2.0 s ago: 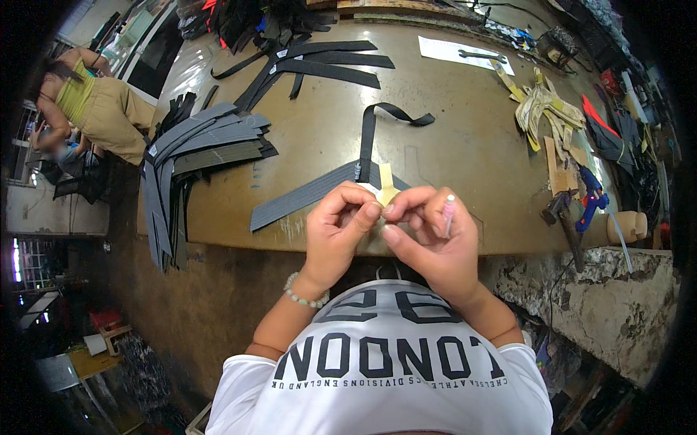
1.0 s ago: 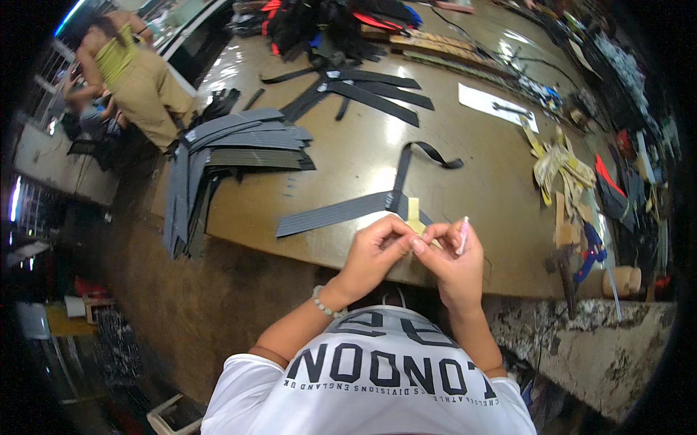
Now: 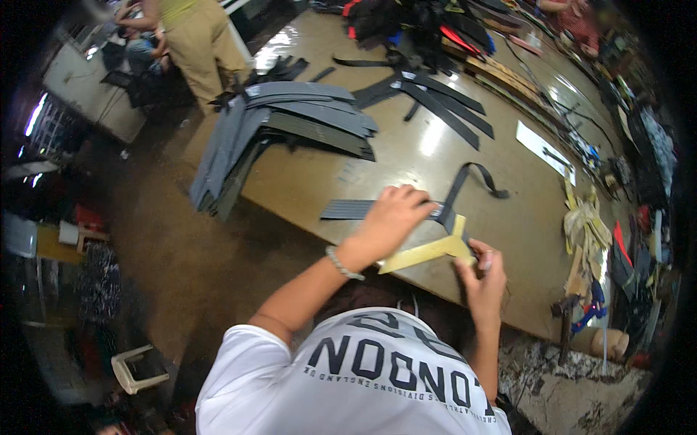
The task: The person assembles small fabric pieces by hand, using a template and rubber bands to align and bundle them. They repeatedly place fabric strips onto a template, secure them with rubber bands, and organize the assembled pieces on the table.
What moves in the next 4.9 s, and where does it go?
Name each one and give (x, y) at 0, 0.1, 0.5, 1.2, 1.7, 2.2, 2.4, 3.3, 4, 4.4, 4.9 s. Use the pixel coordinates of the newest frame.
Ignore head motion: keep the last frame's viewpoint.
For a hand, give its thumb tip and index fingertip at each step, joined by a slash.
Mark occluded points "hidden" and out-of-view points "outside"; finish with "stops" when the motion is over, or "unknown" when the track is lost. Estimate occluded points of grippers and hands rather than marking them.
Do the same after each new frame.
yellow Y-shaped template: (453, 245) (452, 246) (460, 241) (443, 218) (445, 216) (442, 216) (441, 215) (439, 219) (444, 219) (442, 216) (443, 213)
small pink-white marking chalk: (486, 260) (480, 267) (483, 260) (463, 243) (456, 243) (493, 266) (489, 274) (483, 219) (467, 195) hidden hidden
left hand: (425, 223)/(435, 208) (417, 222)/(426, 209) (415, 218)/(417, 209) (416, 232)/(420, 217) (420, 232)/(427, 215) (456, 250)/(449, 208) (460, 253)/(448, 205) (464, 266)/(445, 215) (466, 267)/(446, 215) (414, 233)/(426, 213) (402, 228)/(415, 211)
right hand: (460, 259)/(476, 248) (459, 268)/(474, 248) (467, 265)/(481, 255) (449, 242)/(462, 236) (447, 242)/(458, 237) (494, 268)/(491, 261) (485, 274)/(489, 264) (485, 225)/(484, 217) (467, 195)/(469, 192) (452, 195)/(461, 201) (454, 194)/(462, 196)

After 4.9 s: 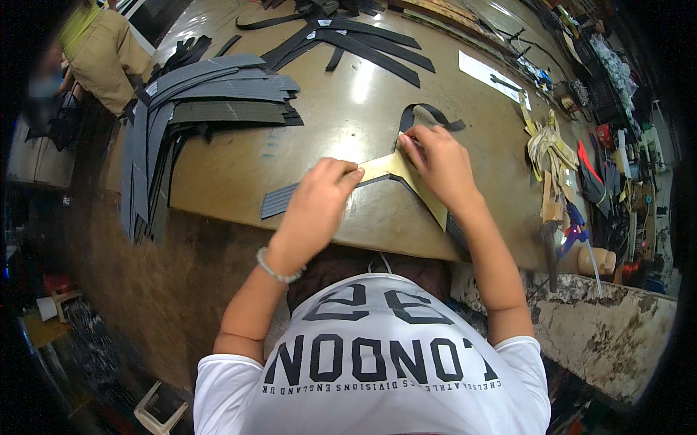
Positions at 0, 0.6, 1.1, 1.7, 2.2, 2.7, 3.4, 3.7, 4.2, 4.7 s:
yellow Y-shaped template: (394, 164) (400, 163) (396, 161) (473, 161) (459, 164) (415, 193) (392, 208) (384, 154) (371, 140) (374, 145)
small pink-white marking chalk: hidden hidden (430, 165) (484, 186) (485, 173) (456, 199) (419, 238) (403, 180) (392, 147) (397, 169)
gray Y-shaped fabric strap: (393, 169) (393, 169) (395, 167) (132, 86) (142, 109) stops
black Y-shaped fabric strap: (315, 33) (315, 33) (315, 33) (315, 33) (315, 33) (315, 32) (376, 138) (373, 138) (368, 135) (373, 145)
left hand: (352, 191)/(361, 169) (382, 227)/(371, 189) (372, 193)/(364, 163) (120, 106)/(120, 101) (275, 31)/(268, 38) (311, 25)/(313, 17) (360, 154)/(360, 142) (355, 160)/(347, 150) (352, 163)/(352, 145) (349, 165)/(355, 149)
right hand: (402, 140)/(411, 141) (319, 192)/(328, 189) (417, 161)/(427, 161) (470, 181)/(479, 195) (480, 175)/(486, 157) (445, 213)/(453, 198) (413, 235)/(429, 232) (411, 183)/(416, 173) (394, 155)/(399, 143) (398, 174)/(402, 158)

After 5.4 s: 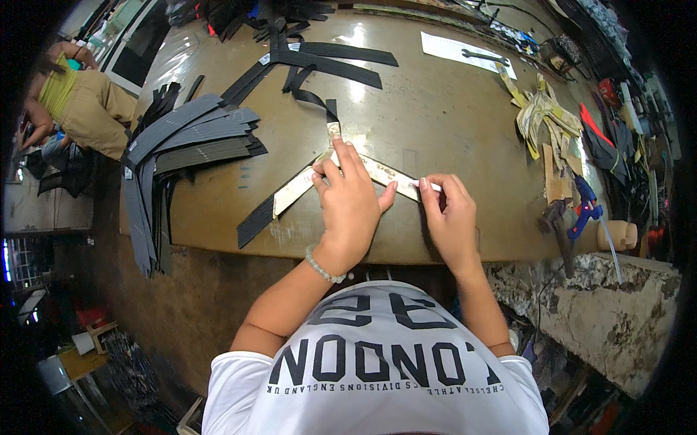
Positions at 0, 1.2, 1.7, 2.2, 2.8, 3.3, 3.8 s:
small pink-white marking chalk: (428, 186) hidden hidden (341, 111) hidden hidden hidden
left hand: (387, 180)/(344, 144) (403, 195)/(354, 153) (404, 194)/(353, 153) (404, 192)/(352, 146) (355, 228)/(310, 187) (353, 227)/(322, 188) (346, 224)/(323, 188)
right hand: (425, 184)/(426, 184) (350, 127)/(339, 120) (353, 126)/(339, 118) (350, 120)/(343, 110) (341, 146)/(337, 137) (289, 196)/(288, 188) (299, 190)/(302, 184)

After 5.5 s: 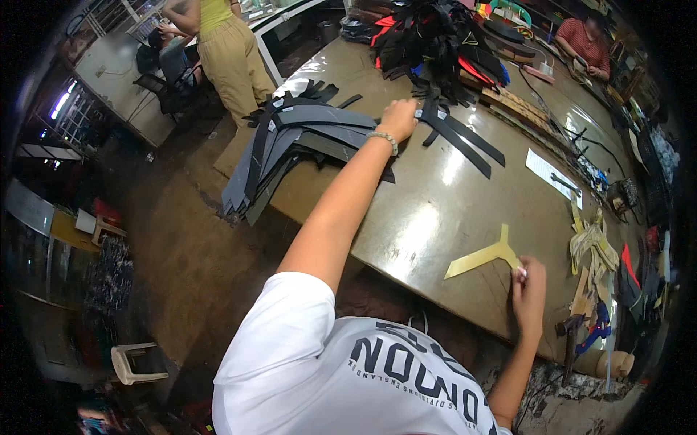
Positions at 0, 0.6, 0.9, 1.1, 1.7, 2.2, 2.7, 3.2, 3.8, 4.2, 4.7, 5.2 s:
yellow Y-shaped template: (502, 250) (441, 269) (456, 233) (452, 216) (454, 217) stops
small pink-white marking chalk: (522, 272) (464, 293) (480, 262) (471, 238) (474, 247) (470, 248) (502, 265) (493, 261) (471, 197) (454, 201) (431, 206) (407, 211)
black Y-shaped fabric strap: (427, 114) (461, 210) (455, 212) (452, 212) (455, 216) stops
left hand: (420, 120)/(414, 111) (455, 213)/(458, 201) (424, 216)/(428, 208) (424, 230)/(427, 219) (421, 231)/(426, 220) (429, 236)/(431, 225) (468, 249)/(456, 210) (472, 256)/(459, 207) (473, 259)/(459, 209) (474, 261)/(459, 211) (474, 264)/(460, 214) (438, 279)/(429, 240)
right hand: (518, 271)/(523, 265) (464, 296)/(471, 289) (476, 266)/(484, 254) (470, 245)/(477, 233) (467, 247)/(474, 239) (467, 248)/(474, 238) (499, 264)/(500, 262) (490, 268)/(494, 264) (474, 201)/(475, 197) (470, 203)/(469, 195) (459, 195)/(467, 201) (412, 210)/(418, 211)

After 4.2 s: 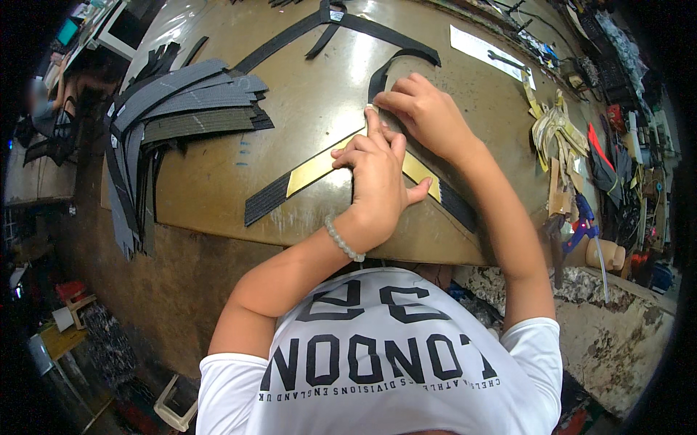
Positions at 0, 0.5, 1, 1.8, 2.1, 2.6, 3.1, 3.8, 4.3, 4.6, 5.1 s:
yellow Y-shaped template: (375, 139) (376, 137) (373, 144) (371, 136) (378, 134) (489, 140) (479, 149) (439, 175) (375, 177) (373, 134) (371, 142)
small pink-white marking chalk: (364, 118) (334, 136) (304, 156) (384, 132) (419, 156) (496, 160) (498, 153) (466, 173) (399, 192) (394, 149) (395, 165)
black Y-shaped fabric strap: (375, 139) (375, 139) (375, 139) (375, 139) (376, 137) (192, 60) (116, 139) stops
black Y-shaped fabric strap: (329, 15) (329, 15) (329, 15) (329, 15) (329, 15) (329, 15) (329, 15) outside (373, 134) (372, 131) (369, 144)
left hand: (416, 180)/(376, 125) (417, 186)/(378, 131) (378, 223)/(348, 180) (366, 212)/(342, 174) (357, 163)/(342, 135) (159, 97)/(160, 88) (219, 51)/(220, 50) outside (322, 164)/(321, 144) (343, 165)/(345, 144) (351, 168)/(349, 148)
right hand: (388, 112)/(383, 103) (368, 109)/(383, 111) (310, 154)/(319, 150) (377, 127)/(390, 130) (415, 162)/(421, 143) (478, 158)/(488, 172) (496, 160)/(499, 144) (459, 195)/(467, 183) (403, 189)/(412, 180) (395, 158)/(402, 145) (391, 172)/(397, 158)

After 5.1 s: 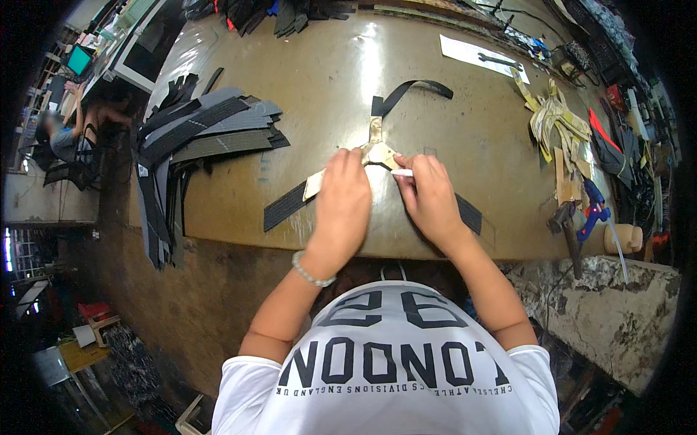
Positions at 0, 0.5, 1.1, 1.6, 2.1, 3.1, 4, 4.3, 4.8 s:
yellow Y-shaped template: (378, 152) (374, 150) (375, 153) (380, 150) (380, 151) (376, 151) (382, 157) (430, 119) (493, 138)
small pink-white marking chalk: (402, 172) (461, 186) (458, 219) (394, 81) (377, 117) (326, 165) (398, 156) (472, 134) (506, 138)
black Y-shaped fabric strap: (377, 154) (374, 153) (374, 153) (379, 152) (379, 152) (379, 152) (383, 159) (391, 138) (131, 158)
left hand: (362, 178)/(359, 159) (422, 187)/(378, 138) (427, 194)/(375, 139) (431, 196)/(382, 142) (429, 197)/(383, 144) (382, 215)/(347, 173) (367, 177)/(352, 153) (367, 146)/(367, 128) (119, 160)/(118, 150)
right hand: (399, 179)/(403, 165) (457, 186)/(456, 183) (457, 210)/(460, 206) (386, 81)/(393, 82) (382, 115)/(384, 111) (326, 163)/(331, 158) (393, 175)/(400, 154) (465, 150)/(471, 145) (490, 143)/(498, 148)

